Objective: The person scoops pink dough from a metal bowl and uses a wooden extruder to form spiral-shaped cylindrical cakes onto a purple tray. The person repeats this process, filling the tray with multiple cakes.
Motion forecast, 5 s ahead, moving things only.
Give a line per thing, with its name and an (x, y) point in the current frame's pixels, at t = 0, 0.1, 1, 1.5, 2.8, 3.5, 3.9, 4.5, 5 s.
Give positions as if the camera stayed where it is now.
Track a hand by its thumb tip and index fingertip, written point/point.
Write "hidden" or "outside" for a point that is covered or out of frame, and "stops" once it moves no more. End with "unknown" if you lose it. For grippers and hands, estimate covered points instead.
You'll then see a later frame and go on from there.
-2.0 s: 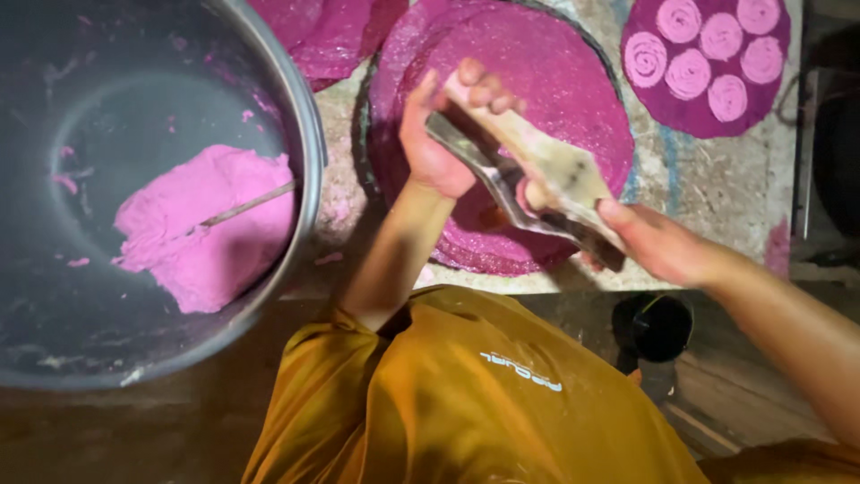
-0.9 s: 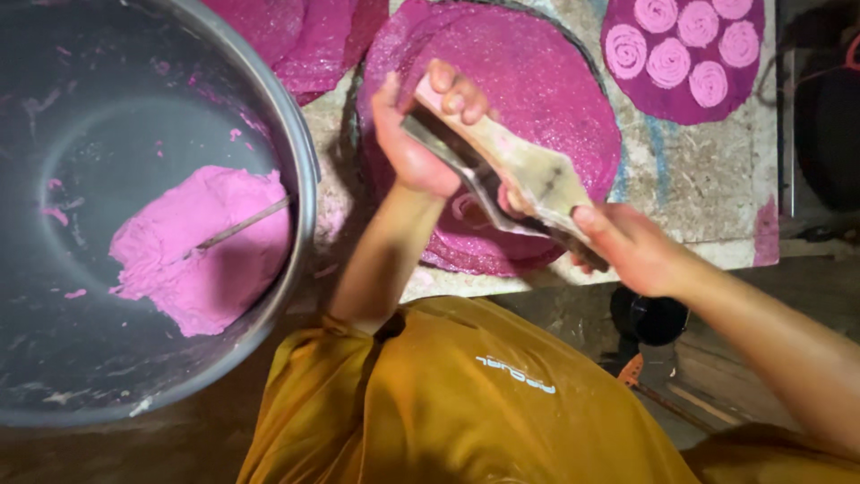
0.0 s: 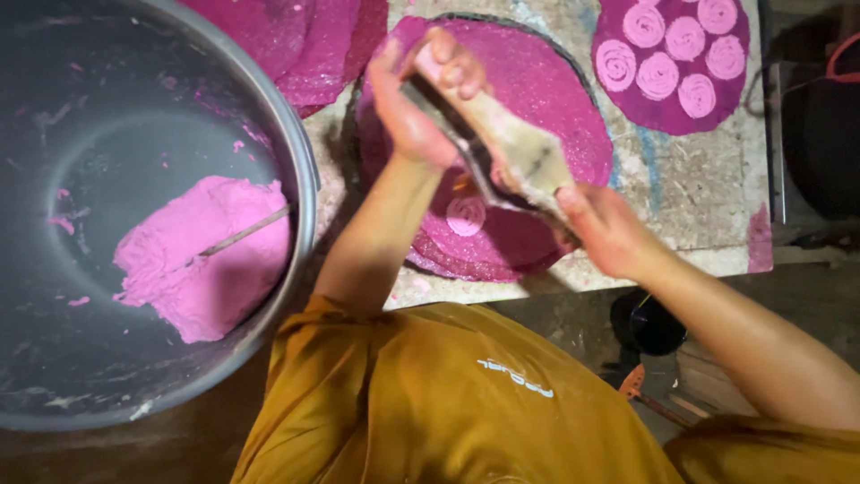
wooden dough extruder: (508, 152) (497, 169) (545, 192) (566, 250) (682, 255) (672, 244) (665, 220) (495, 391) (377, 451)
round tray lined with purple mats: (486, 148) (486, 148) (486, 148) (486, 148) (486, 148) (486, 148) (499, 156) (468, 141) (468, 141)
left hand: (386, 42)/(433, 64) (376, 60)/(421, 83) (443, 78)/(477, 102) (486, 276)/(492, 236) (475, 171)/(485, 172) (431, 137)/(428, 100) (419, 194)/(370, 149) (489, 400)/(518, 362) (322, 433)/(350, 391)
right hand: (566, 190)/(556, 226) (559, 204)/(550, 242) (608, 230)/(601, 271) (640, 302)/(589, 299) (700, 319)/(636, 286) (694, 310)/(630, 281) (681, 278)/(611, 269) (570, 411)/(586, 305) (534, 478)/(532, 416)

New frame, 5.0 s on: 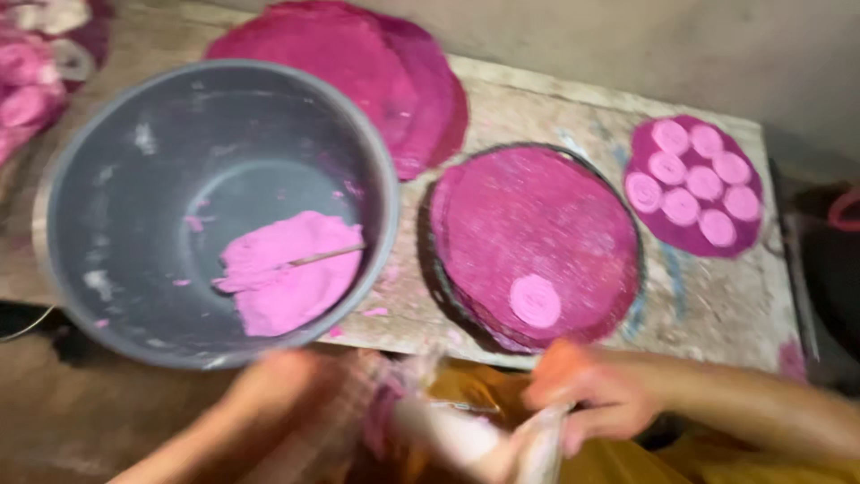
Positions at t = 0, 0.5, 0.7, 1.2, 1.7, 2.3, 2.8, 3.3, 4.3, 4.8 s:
wooden dough extruder: (423, 423) (152, 246) (20, 246) outside (97, 248) outside outside (30, 174) outside outside
thin scooping stick: (312, 258) (287, 251) (276, 247) (240, 237) (238, 240) (126, 206) (185, 211) (175, 200) (251, 285) (251, 285)
left hand: (374, 407)/(402, 379) (162, 315)/(189, 292) (65, 266)/(41, 250) (20, 254)/outside (118, 261)/(83, 210) (29, 217)/outside (41, 189)/outside (56, 188)/outside outside outside
right hand: (566, 452)/(564, 416) (212, 174)/(171, 136) (252, 252)/(255, 240) (199, 233)/(204, 221) (116, 262)/(95, 247) (177, 231)/(90, 205) (211, 221)/(174, 200) (172, 207)/(148, 195) (215, 261)/(188, 252) (220, 228)/(201, 223)

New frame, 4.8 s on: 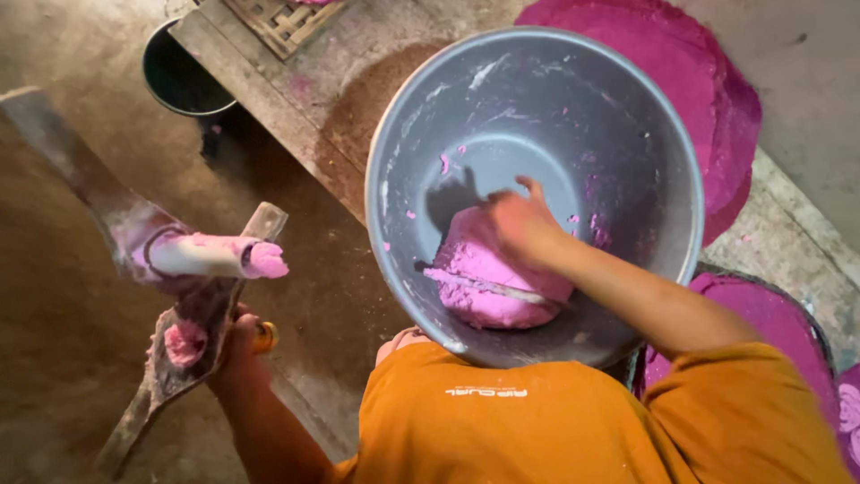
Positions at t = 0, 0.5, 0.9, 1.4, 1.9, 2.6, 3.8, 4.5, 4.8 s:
wooden dough extruder: (188, 296) (185, 308) (410, 283) outside outside outside (827, 467) outside (859, 462)
round tray lined with purple mats: (746, 336) (746, 336) (746, 336) (746, 336) (746, 336) (748, 423) (735, 409) stops
left hand: (250, 307)/(235, 293) (257, 329)/(242, 314) (460, 316)/(461, 284) outside outside (690, 342)/(679, 307) (801, 332)/(819, 360) (809, 326)/(830, 363) (843, 312)/outside
right hand: (500, 225)/(484, 207) (455, 178)/(452, 170) (605, 246)/(630, 149) outside outside outside outside outside outside

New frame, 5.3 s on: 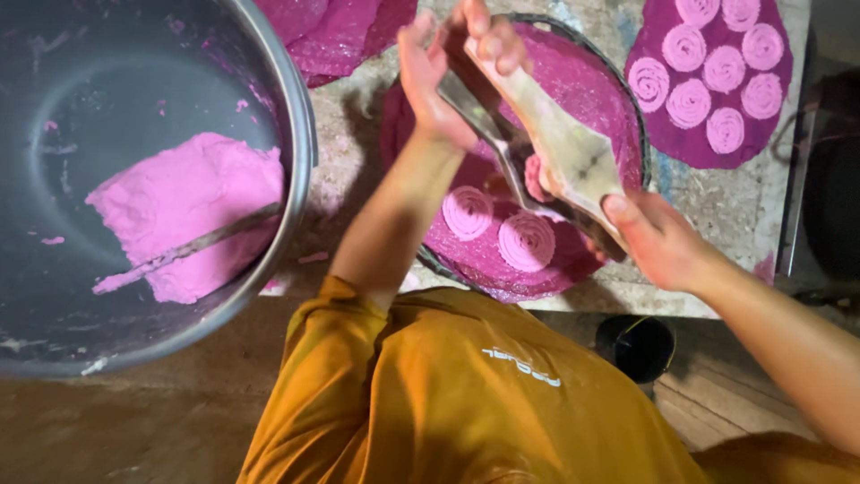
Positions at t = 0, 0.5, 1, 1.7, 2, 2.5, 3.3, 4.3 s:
wooden dough extruder: (554, 155) (597, 159) (515, 141) (513, 155) (493, 166) (521, 159) (659, 218) (677, 216)
left hand: (423, 17)/(474, 38) (465, 2)/(515, 48) (361, 2)/(424, 18) (339, 60)/(447, 0) (309, 23)/(404, 55) (432, 193)/(430, 164) (492, 240)/(525, 217) (484, 245)/(512, 224)
right hand: (610, 197)/(590, 238) (668, 201)/(622, 233) (576, 184)/(552, 194) (592, 192)/(549, 212) (566, 205)/(530, 221) (596, 212)/(534, 213) (690, 294)/(602, 254) (704, 290)/(617, 249)

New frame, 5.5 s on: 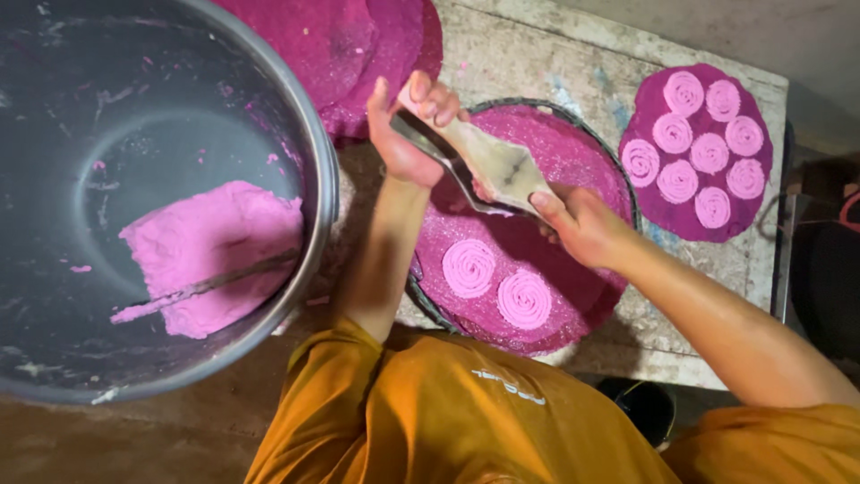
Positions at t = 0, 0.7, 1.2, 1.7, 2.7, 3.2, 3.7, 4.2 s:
wooden dough extruder: (490, 168) (506, 169) (508, 170) (494, 166) (649, 152) (658, 182) (669, 207) (674, 213)
left hand: (374, 84)/(412, 103) (386, 79)/(431, 99) (389, 76)/(431, 98) (381, 63)/(423, 85) (538, 222)/(544, 226) (486, 135)/(495, 135) (468, 147)/(462, 132) (451, 145)/(459, 124)
right hand: (535, 194)/(533, 215) (565, 196)/(563, 232) (567, 197)/(560, 232) (550, 192)/(546, 229) (703, 209)/(652, 212) (701, 244)/(632, 237) (687, 275)/(632, 259) (694, 281)/(640, 260)

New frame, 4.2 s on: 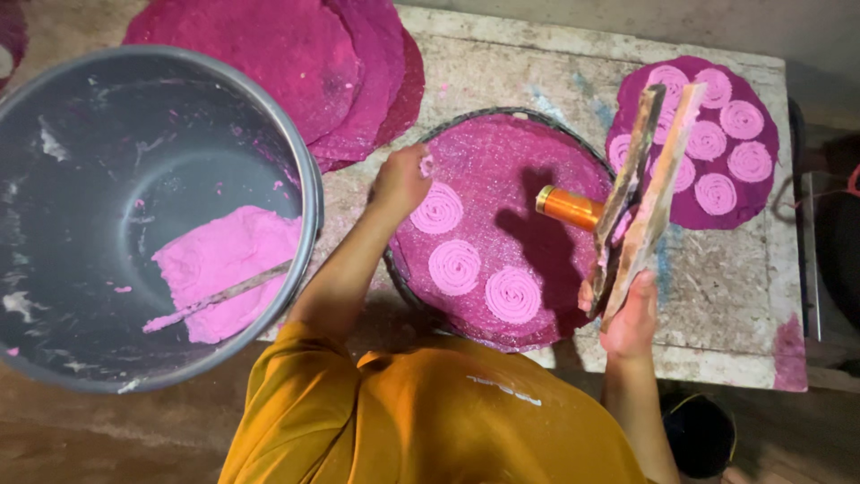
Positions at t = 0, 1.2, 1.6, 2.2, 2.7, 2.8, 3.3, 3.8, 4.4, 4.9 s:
wooden dough extruder: (632, 208) (646, 196) (665, 190) (245, 460) outside outside outside outside outside outside
thin scooping stick: (219, 296) (219, 296) (219, 296) (219, 296) (189, 303) (183, 305) (154, 311) (148, 284) (130, 292) (35, 266)
left hand: (424, 170)/(428, 150) (403, 194)/(411, 174) (397, 198)/(404, 154) (244, 450)/(262, 420) outside/(11, 382) outside outside outside outside outside
right hand: (658, 274)/(609, 260) (683, 254)/(627, 240) (696, 254)/(644, 237) (288, 468)/(244, 384) (66, 308)/(71, 295) outside (134, 318)/(148, 293) (132, 297)/(128, 287) (49, 312)/(50, 304) outside

